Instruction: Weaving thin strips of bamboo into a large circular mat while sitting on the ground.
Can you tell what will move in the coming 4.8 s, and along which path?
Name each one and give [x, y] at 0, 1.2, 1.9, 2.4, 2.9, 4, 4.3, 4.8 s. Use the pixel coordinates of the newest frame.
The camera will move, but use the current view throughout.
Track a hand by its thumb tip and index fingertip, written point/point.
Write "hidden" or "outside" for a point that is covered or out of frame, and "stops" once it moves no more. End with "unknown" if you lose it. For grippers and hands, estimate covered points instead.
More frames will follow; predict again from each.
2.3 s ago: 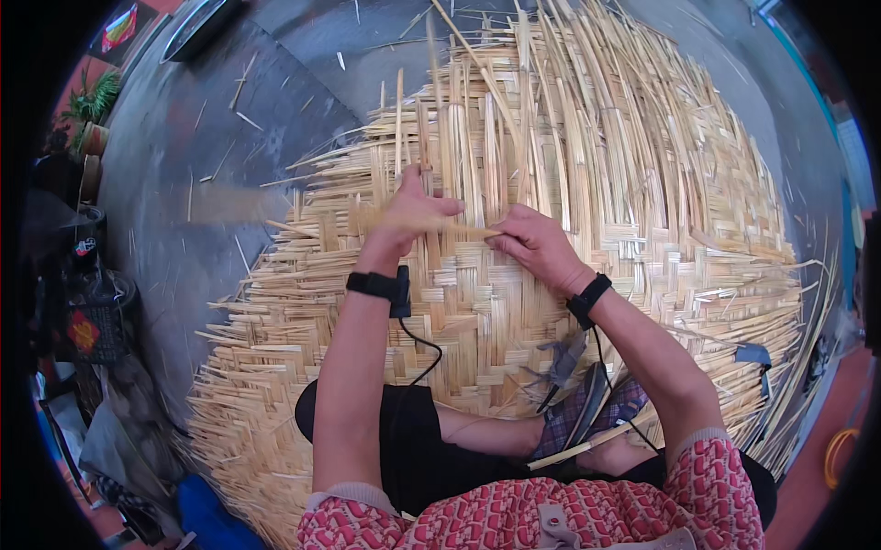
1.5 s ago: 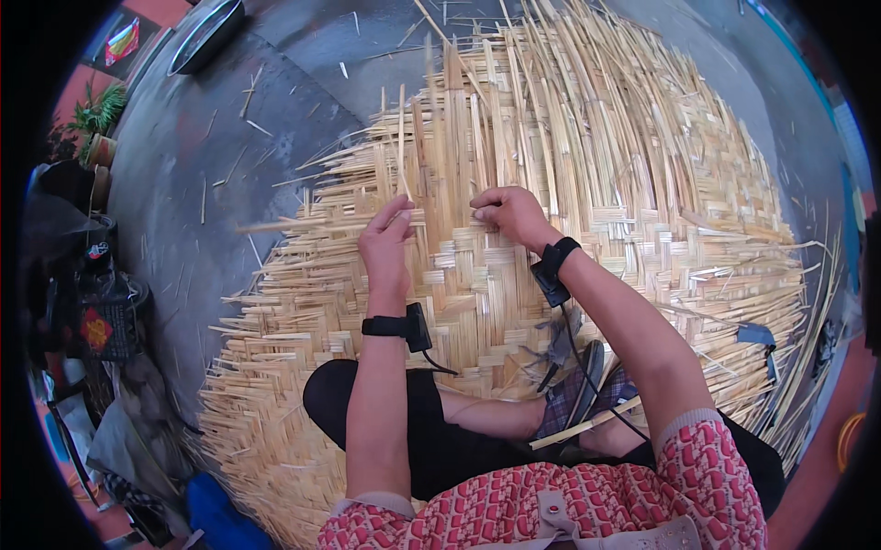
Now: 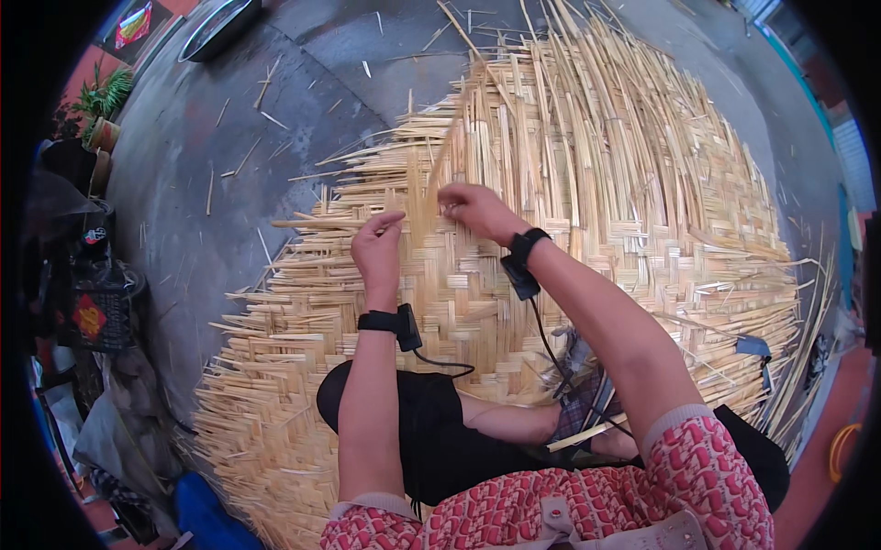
flat pale bamboo strip: [366, 223] [388, 238] [384, 220] [394, 226] hidden hidden hidden hidden
wide tan bamboo strip: hidden hidden hidden hidden [528, 108] [532, 93] [670, 27] [730, 148]
left hand: [402, 225]/[403, 212] [434, 272]/[445, 235] [379, 213]/[363, 219] [405, 222]/[396, 202] [534, 170]/[532, 156] [536, 54]/[539, 60] [589, 135]/[587, 142] [601, 235]/[597, 248]
right hand: [456, 209]/[446, 199] [528, 298]/[518, 282] [642, 238]/[631, 218] [613, 224]/[601, 204] [546, 188]/[555, 175] [562, 330]/[556, 320] [621, 218]/[618, 189] [682, 193]/[663, 190]

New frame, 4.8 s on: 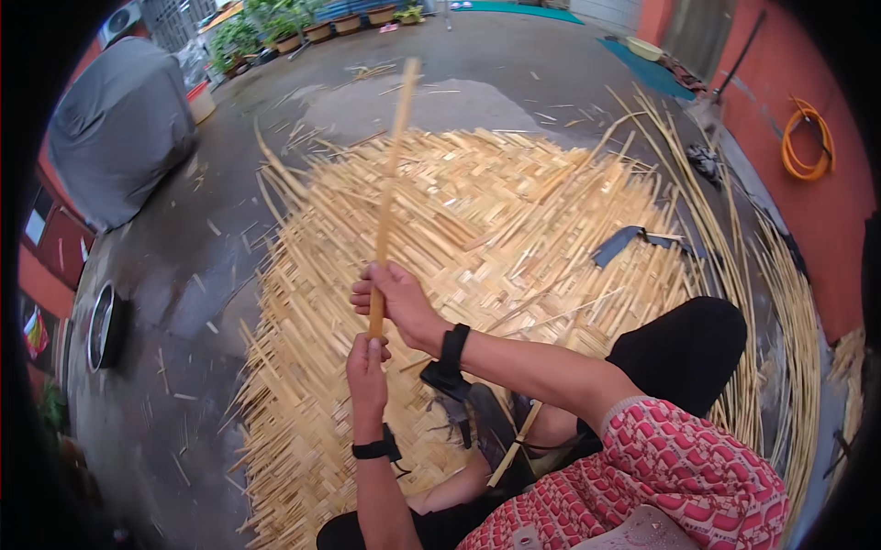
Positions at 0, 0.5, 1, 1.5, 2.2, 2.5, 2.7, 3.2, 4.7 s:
wide tan bamboo strip: [391, 192] [372, 268] [458, 361] hidden hidden hidden hidden hidden hidden
long flat bamboo strip: hidden hidden hidden hidden hidden hidden [700, 345] [738, 378] [361, 204]
left hand: [371, 336]/[381, 343] [374, 348]/[384, 356] outside outside [545, 334]/[562, 327] [549, 334]/[556, 332] [550, 354]/[552, 348] [708, 380]/[700, 352] [381, 342]/[377, 333]
right hand: [375, 268]/[368, 278] [386, 299]/[382, 318] [510, 293]/[496, 278] [772, 244]/[767, 236] [723, 385]/[725, 383] [726, 380]/[729, 378] [708, 379]/[711, 379] [734, 381]/[740, 371] [565, 157]/[549, 147]

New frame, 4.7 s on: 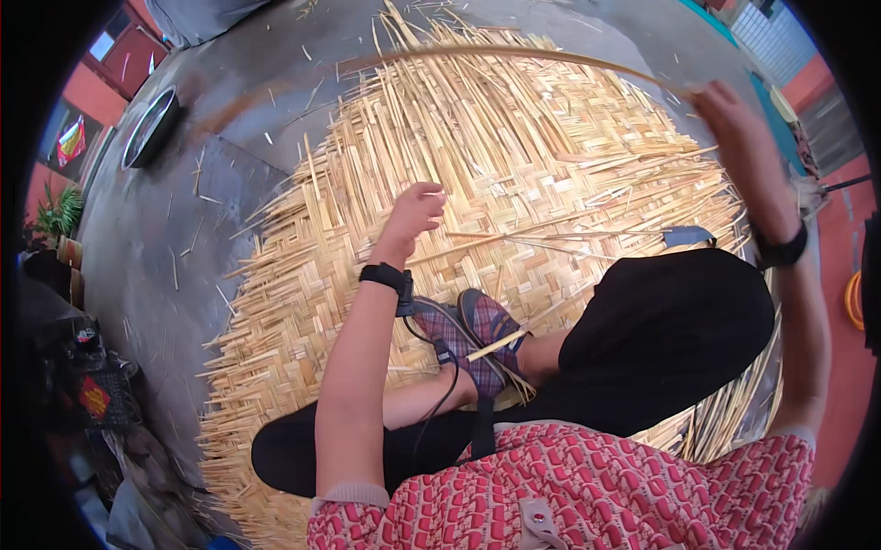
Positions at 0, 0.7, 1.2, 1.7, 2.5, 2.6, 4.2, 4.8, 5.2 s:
long flat bamboo strip: [502, 52] [579, 22] [468, 90] [502, 64] [485, 67] [487, 64] [367, 160] [451, 88] [459, 79]
left hand: [445, 198]/[442, 190] [497, 187]/[502, 185] [498, 188]/[495, 186] [482, 166]/[476, 159] [516, 119]/[506, 136] [514, 114]/[509, 130] [426, 125]/[443, 143] [442, 143]/[454, 146] [453, 152]/[450, 153]
right hand: [705, 114]/[695, 98] [701, 130]/[694, 124] [521, 147]/[515, 145] [530, 126]/[523, 124] [536, 130]/[532, 128] [536, 131]/[531, 128] [502, 169]/[505, 166] [500, 156]/[505, 151] [495, 161]/[496, 156]

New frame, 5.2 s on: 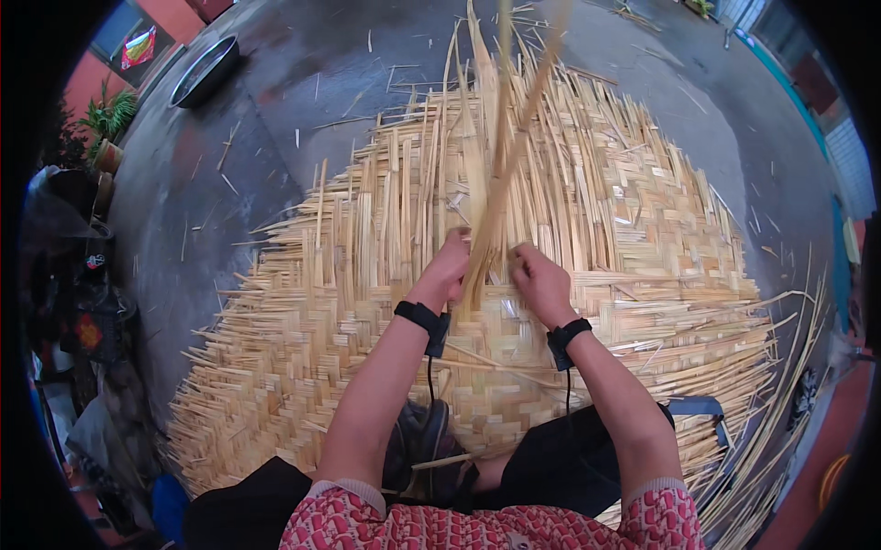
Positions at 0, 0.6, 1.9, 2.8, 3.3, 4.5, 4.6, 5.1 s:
long flat bamboo strip: [516, 144] [363, 274] [354, 275] [404, 181] hidden [312, 289] [319, 295] [367, 210]
left hand: [479, 236]/[478, 232] [431, 270]/[429, 271] [379, 276]/[380, 271] [425, 263]/[423, 247] [419, 246]/[421, 242] [322, 256]/[324, 243] [346, 248]/[355, 235] [377, 260]/[377, 240]
right hand: [522, 267]/[526, 260] [493, 254]/[504, 255] [597, 284]/[597, 268] [447, 272]/[456, 278] [454, 276]/[460, 274] [385, 288]/[388, 273] [389, 291]/[393, 279] [405, 276]/[409, 274]

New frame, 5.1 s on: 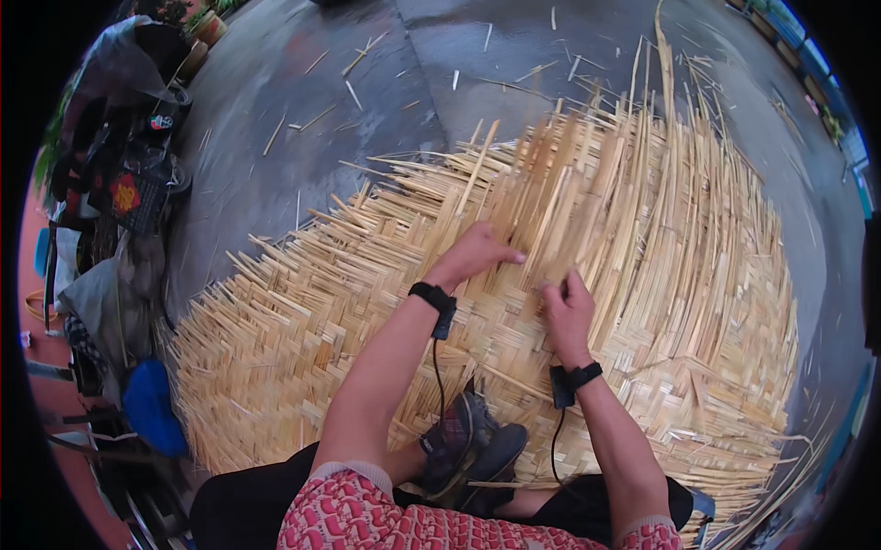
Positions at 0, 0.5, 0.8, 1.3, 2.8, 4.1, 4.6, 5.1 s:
long flat bamboo strip: [530, 199] [424, 235] [420, 260] [430, 293] [452, 226] [406, 243] hidden hidden
short bamboo strip: hidden hidden hidden hidden hidden hidden [712, 378] [687, 324]
left hand: [521, 258]/[523, 234] [396, 226]/[406, 214] [451, 219]/[456, 220] [450, 190]/[453, 169] [430, 213]/[448, 221] [399, 233]/[394, 226] [689, 355]/[693, 346] [703, 347]/[694, 346]
right hand: [544, 287]/[547, 286] [505, 254]/[506, 241] [466, 275]/[470, 265] [473, 290]/[471, 278] [501, 224]/[498, 204] [526, 341]/[526, 316] outside [734, 410]/[740, 396]

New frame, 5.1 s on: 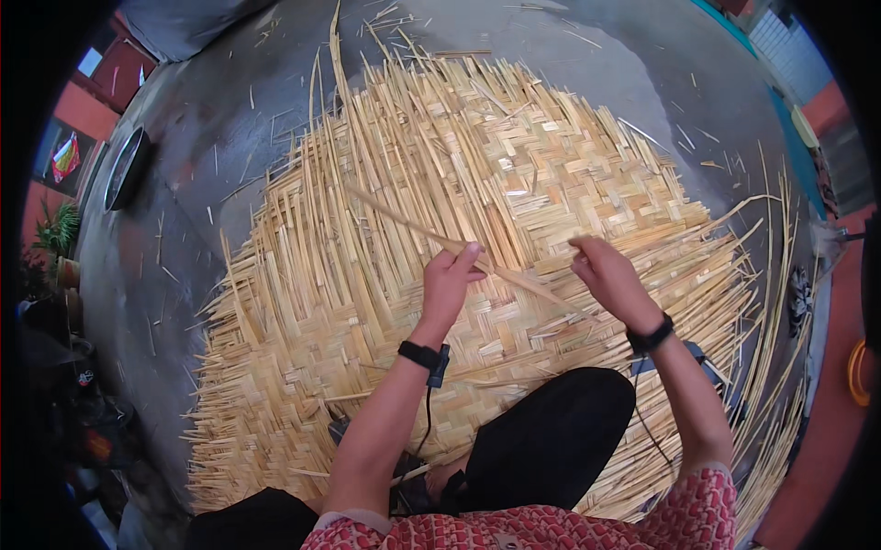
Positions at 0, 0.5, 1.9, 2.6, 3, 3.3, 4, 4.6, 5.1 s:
short bamboo strip: [447, 245] [435, 241] [486, 274] hidden hidden hidden hidden hidden hidden
long thin bamboo strip: hidden hidden hidden hidden [678, 515] [685, 529] [698, 532] [463, 360] [451, 334]
left hand: [480, 247]/[481, 252] [464, 234]/[486, 245] [445, 319]/[426, 283] [419, 325]/[419, 295] [424, 325]/[430, 296] [519, 386]/[535, 367] [627, 503]/[638, 519] [447, 327]/[445, 305] [527, 372]/[525, 361]
right hand: [574, 268]/[571, 249] [502, 234]/[499, 218] [564, 244]/[565, 246] [664, 522]/[669, 518] [669, 528]/[669, 528] [687, 546]/[683, 541] [690, 537]/outside [605, 458]/[626, 439] [598, 434]/[604, 434]

